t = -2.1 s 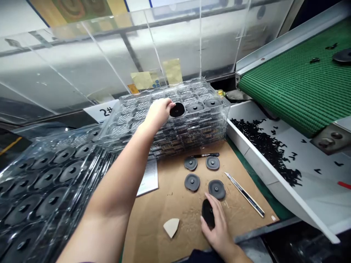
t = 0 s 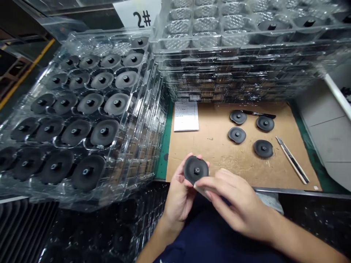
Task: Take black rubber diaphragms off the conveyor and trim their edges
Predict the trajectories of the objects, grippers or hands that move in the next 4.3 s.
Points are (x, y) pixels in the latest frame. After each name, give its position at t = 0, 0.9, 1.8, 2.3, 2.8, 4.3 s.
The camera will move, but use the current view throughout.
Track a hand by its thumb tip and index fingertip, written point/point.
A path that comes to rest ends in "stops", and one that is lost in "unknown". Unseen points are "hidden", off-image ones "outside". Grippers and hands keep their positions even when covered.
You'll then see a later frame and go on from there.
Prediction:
black rubber diaphragm: (196, 170) hidden (211, 159) (212, 171) (222, 173) (218, 166)
cream wedge-shaped sponge: (202, 191) (211, 176) (227, 169) (212, 163) (216, 162) (235, 166)
right hand: (205, 186)/(191, 177) (235, 180)/(217, 175) (231, 169)/(223, 165) (218, 168)/(205, 164) (239, 162)/(221, 161) (238, 166)/(230, 162)

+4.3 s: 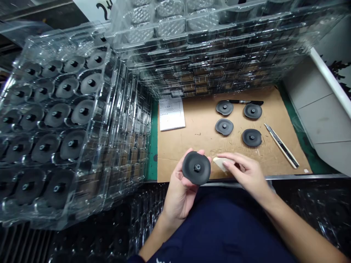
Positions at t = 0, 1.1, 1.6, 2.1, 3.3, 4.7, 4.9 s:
black rubber diaphragm: (196, 168) (204, 174) (226, 171) (232, 195) (206, 186) (200, 178) (190, 173)
cream wedge-shaped sponge: (220, 163) hidden hidden hidden (196, 165) (192, 163) (217, 187)
left hand: (195, 178)/(192, 152) (222, 211)/(202, 156) (235, 210)/(219, 153) (232, 197)/(234, 169) (197, 171)/(209, 160) (189, 180)/(194, 158) (187, 184)/(186, 157)

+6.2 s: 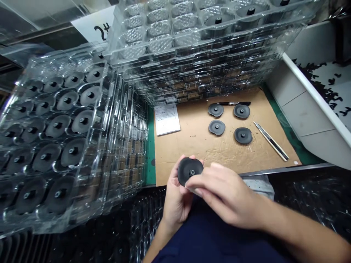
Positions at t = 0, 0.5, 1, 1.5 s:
black rubber diaphragm: (190, 172) (195, 170) (196, 168) (209, 177)
cream wedge-shaped sponge: (194, 190) (216, 159) (209, 157) (206, 158)
left hand: (197, 181)/(189, 158) (184, 179)/(190, 154) (191, 179)/(190, 152) (217, 190)/(186, 151)
right hand: (195, 185)/(183, 181) (226, 161)/(218, 152) (222, 155)/(214, 151) (224, 174)/(216, 165)

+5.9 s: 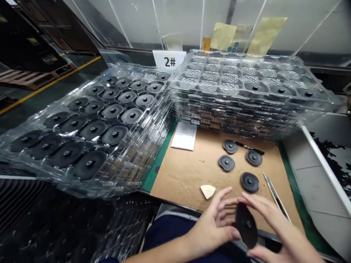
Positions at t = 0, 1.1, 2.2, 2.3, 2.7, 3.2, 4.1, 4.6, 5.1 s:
black rubber diaphragm: (246, 225) (187, 168) (188, 167) (187, 168) (188, 168) (188, 167) (204, 197) (219, 212) hidden
cream wedge-shaped sponge: (207, 191) (201, 181) (194, 155) (190, 163) (196, 161) (191, 163) (203, 206) (235, 209) hidden
left hand: (242, 239)/(231, 190) (184, 169)/(183, 162) (186, 170)/(184, 161) (186, 170)/(185, 162) (187, 170)/(185, 161) (186, 169)/(185, 161) (206, 207)/(206, 181) (217, 225)/(217, 188) unknown
right hand: (247, 235)/(245, 194) (202, 184)/(200, 179) (198, 162)/(194, 158) (194, 165)/(189, 161) (199, 165)/(194, 161) (195, 169)/(189, 167) (209, 210)/(199, 198) (235, 222)/(224, 207) (224, 200)/(213, 189)

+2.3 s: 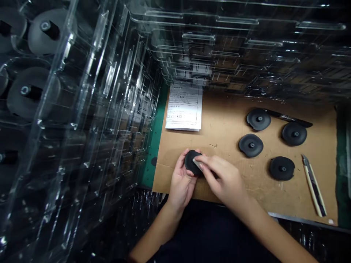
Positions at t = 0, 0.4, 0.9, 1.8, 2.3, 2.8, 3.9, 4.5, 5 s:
black rubber diaphragm: (194, 162) (195, 162) (195, 161) (236, 250) outside hidden (238, 229) outside outside
cream wedge-shaped sponge: (198, 162) (209, 161) (200, 164) outside hidden hidden outside outside (305, 255)
left hand: (192, 168)/(188, 150) (194, 169)/(188, 150) (192, 168)/(188, 149) outside/(232, 207) outside/(259, 231) unknown
right hand: (204, 160)/(195, 154) (212, 161)/(203, 155) (207, 168)/(197, 163) outside outside outside outside outside (299, 242)/(270, 225)

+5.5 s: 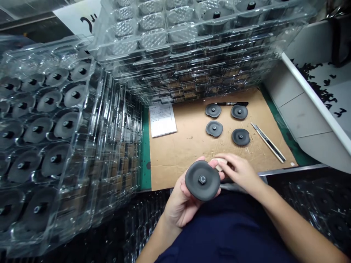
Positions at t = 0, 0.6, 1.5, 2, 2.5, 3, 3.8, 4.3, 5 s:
black rubber diaphragm: (202, 180) (205, 181) (205, 186) (193, 183) (197, 179) (193, 177) (176, 184) (192, 183) outside
cream wedge-shaped sponge: (220, 164) (212, 167) (191, 176) (216, 159) (196, 173) (197, 187) (190, 162) (190, 162) hidden
left hand: (188, 185)/(203, 160) (199, 183)/(205, 164) (198, 188)/(205, 173) (184, 193)/(189, 161) (189, 186)/(191, 160) (193, 191)/(190, 159) (163, 193)/(167, 159) (202, 196)/(181, 162) outside
right hand: (221, 164)/(214, 160) (210, 173)/(196, 171) (216, 179)/(198, 176) (218, 158)/(211, 154) (213, 182)/(202, 165) (209, 195)/(193, 188) (208, 171)/(200, 168) (209, 187)/(198, 178) (192, 175)/(189, 157)

